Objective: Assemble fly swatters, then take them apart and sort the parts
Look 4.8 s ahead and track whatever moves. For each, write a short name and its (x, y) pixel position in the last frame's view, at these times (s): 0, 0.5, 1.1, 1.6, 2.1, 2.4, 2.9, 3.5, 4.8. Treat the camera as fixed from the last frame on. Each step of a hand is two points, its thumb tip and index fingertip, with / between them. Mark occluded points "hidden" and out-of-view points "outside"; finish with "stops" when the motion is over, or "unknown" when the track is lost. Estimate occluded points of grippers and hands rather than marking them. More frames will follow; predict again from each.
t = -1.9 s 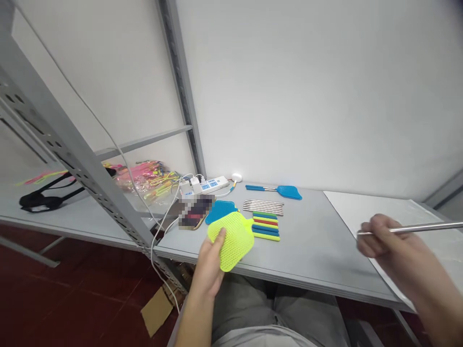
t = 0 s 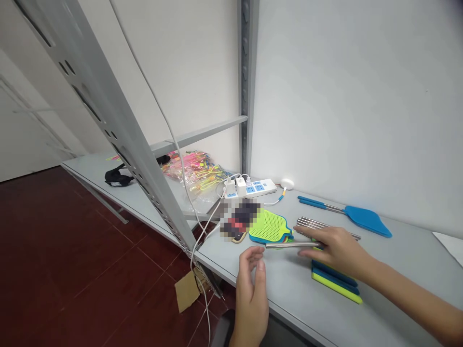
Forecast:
steel telescopic rod: (295, 245) (343, 316) outside outside (332, 210) (324, 210) (344, 213) hidden hidden
left hand: (259, 261)/(259, 251) (287, 281)/(290, 291) (325, 299)/(324, 311) (370, 276)/(373, 283) (334, 259)/(344, 259) (332, 259)/(341, 258) (337, 222)/(340, 220) (353, 228)/(344, 221) (353, 229)/(344, 222)
right hand: (302, 251)/(293, 229) (381, 314)/(360, 301) outside (437, 276)/(411, 272) (321, 213)/(321, 218) (319, 213)/(316, 217) (369, 213)/(356, 209) (394, 220)/(369, 210) (385, 223)/(364, 210)

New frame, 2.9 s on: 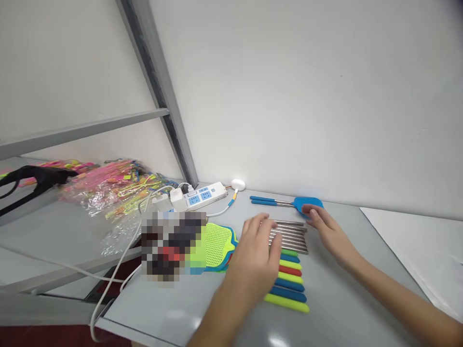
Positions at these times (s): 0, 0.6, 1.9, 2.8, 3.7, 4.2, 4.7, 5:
blue swatter head: (308, 205) (308, 205) (308, 205) (308, 205) (337, 231) (339, 240) (416, 279) outside
steel telescopic rod: (285, 205) (285, 205) (285, 205) hidden (295, 217) (326, 232) (348, 279) (371, 327)
blue handle grip: (264, 202) (264, 202) (264, 202) (264, 202) (282, 214) (287, 224) (337, 297) (294, 314)
left hand: (278, 237)/(282, 231) (300, 232)/(293, 221) (300, 232)/(293, 222) (293, 225)/(285, 214) (290, 220)/(283, 206) (325, 230)/(316, 225) (365, 316)/(329, 284) (324, 330)/(286, 343)
right hand: (311, 211)/(302, 208) (332, 215)/(313, 205) (325, 220)/(309, 206) (281, 204)/(275, 200) (301, 218)/(295, 217) (340, 236)/(341, 247) unknown

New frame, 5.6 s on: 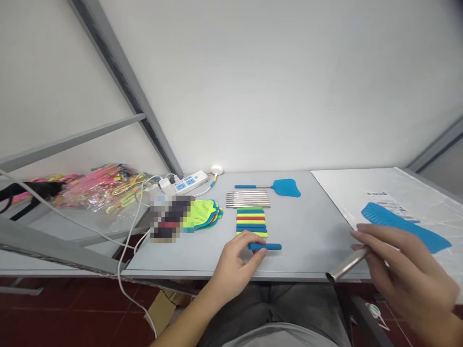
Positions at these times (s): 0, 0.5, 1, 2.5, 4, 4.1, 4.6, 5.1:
blue swatter head: (405, 227) (381, 240) (337, 254) (220, 258) (197, 215) stops
steel telescopic rod: (351, 261) (348, 275) (457, 286) (440, 287) (204, 199) (208, 203) (220, 202) (263, 230)
blue handle grip: (265, 247) (254, 238) (254, 239) (255, 243) stops
left hand: (263, 248)/(266, 246) (247, 243)/(250, 241) (250, 242)/(253, 238) (210, 262)/(208, 253) (201, 241)/(198, 221) (201, 239)/(200, 220) (206, 236)/(203, 219) (238, 230)/(245, 224)
right hand: (358, 246)/(349, 234) (365, 262)/(356, 251) (385, 265)/(379, 262) (349, 268)/(355, 279) (207, 203)/(214, 211) (208, 204)/(215, 212) (226, 205)/(239, 211) (276, 234)/(273, 238)

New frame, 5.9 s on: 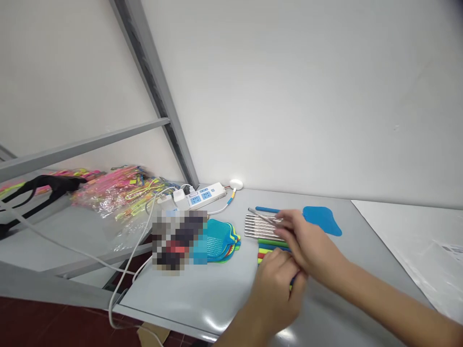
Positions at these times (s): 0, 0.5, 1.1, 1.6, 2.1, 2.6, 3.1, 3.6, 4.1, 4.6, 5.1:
steel telescopic rod: (273, 222) (267, 215) (270, 215) (268, 214) hidden hidden hidden hidden hidden hidden hidden
blue swatter head: (322, 220) (322, 220) (322, 220) (321, 225) (322, 230) (339, 220) (322, 227) (312, 228) (304, 227) (301, 228) (310, 229)
steel telescopic rod: hidden hidden hidden (288, 214) (289, 214) (303, 212) (335, 200) (324, 201) (315, 200) (309, 201) (328, 202)
blue handle grip: (268, 209) (268, 209) (268, 209) (268, 209) (269, 209) (282, 207) (348, 169) (336, 171) (327, 170) (318, 170) (345, 169)
left hand: (302, 274)/(310, 276) (309, 291)/(308, 291) (307, 288)/(306, 291) (307, 289)/(309, 293) (303, 295)/(310, 291) (295, 294)/(304, 290) (296, 292)/(303, 288) (295, 290)/(301, 289) (294, 288)/(299, 288) (294, 288)/(300, 286) (301, 298)/(305, 279)
right hand: (280, 227)/(275, 221) (264, 211)/(264, 215) (270, 211)/(268, 217) (279, 205)/(276, 209) (294, 210)/(293, 215) (306, 216)/(304, 208) (333, 203)/(332, 205) (319, 210)/(318, 207) (310, 209)/(311, 207) (304, 210)/(306, 208) (319, 210)/(322, 208)

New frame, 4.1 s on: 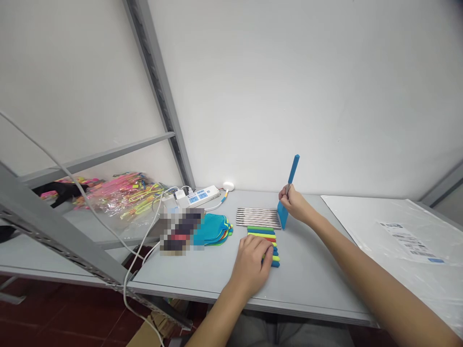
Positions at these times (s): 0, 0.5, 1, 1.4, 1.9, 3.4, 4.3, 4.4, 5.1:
blue swatter head: (282, 215) (280, 215) (287, 215) (308, 249) (305, 271) (241, 260) (271, 298) (265, 276) (234, 253)
steel telescopic rod: (288, 192) (283, 192) (295, 192) (331, 220) (313, 237) (291, 264) (360, 295) (362, 269) (274, 250)
blue handle grip: (294, 169) (287, 169) (303, 167) (363, 194) (328, 208) (329, 272) (422, 300) (440, 274) (303, 289)
left hand: (271, 249)/(275, 251) (271, 250)/(276, 249) (277, 257)/(279, 245) (262, 246)/(263, 236) (253, 266)/(255, 253) (222, 251)/(216, 243) (260, 300)/(263, 298) (250, 280)/(253, 278) (226, 256)/(230, 250)
right hand: (283, 198)/(284, 196) (279, 199)/(280, 197) (289, 197)/(290, 195) (320, 224)/(318, 223) (305, 243)/(303, 241) (322, 279)/(314, 277) (331, 297)/(324, 304) (345, 277)/(330, 274) (253, 250)/(266, 269)

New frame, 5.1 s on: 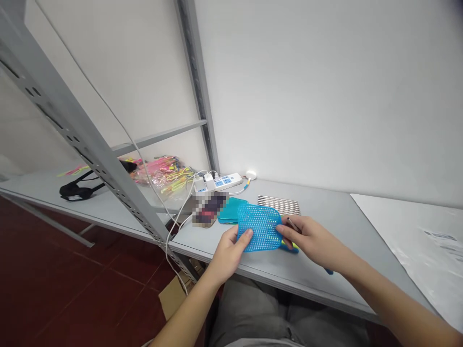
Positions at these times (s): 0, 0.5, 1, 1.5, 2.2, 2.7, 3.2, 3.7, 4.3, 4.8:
blue swatter head: (259, 228) (233, 209) stops
steel telescopic rod: (298, 230) (302, 220) (306, 209) (309, 199) (413, 289) (422, 332) outside (458, 276) (378, 257) (351, 245)
blue handle grip: (326, 265) (275, 199) (280, 199) (291, 215) (368, 310) (362, 329) outside (311, 287) (290, 251) (290, 258)
left hand: (252, 229)/(254, 226) (233, 224)/(229, 209) (243, 226)/(238, 209) (273, 229)/(272, 213) (383, 317)/(354, 331) (368, 318)/(360, 324) (407, 323)/outside (312, 276)/(315, 302) (292, 256)/(297, 251) (288, 258)/(288, 254)
right hand: (278, 227)/(289, 245) (251, 207)/(241, 205) (251, 208)/(245, 208) (299, 186)/(290, 188) (398, 250)/(393, 252) (421, 293)/(418, 295) outside outside (407, 245)/(402, 244) (349, 231)/(337, 228)

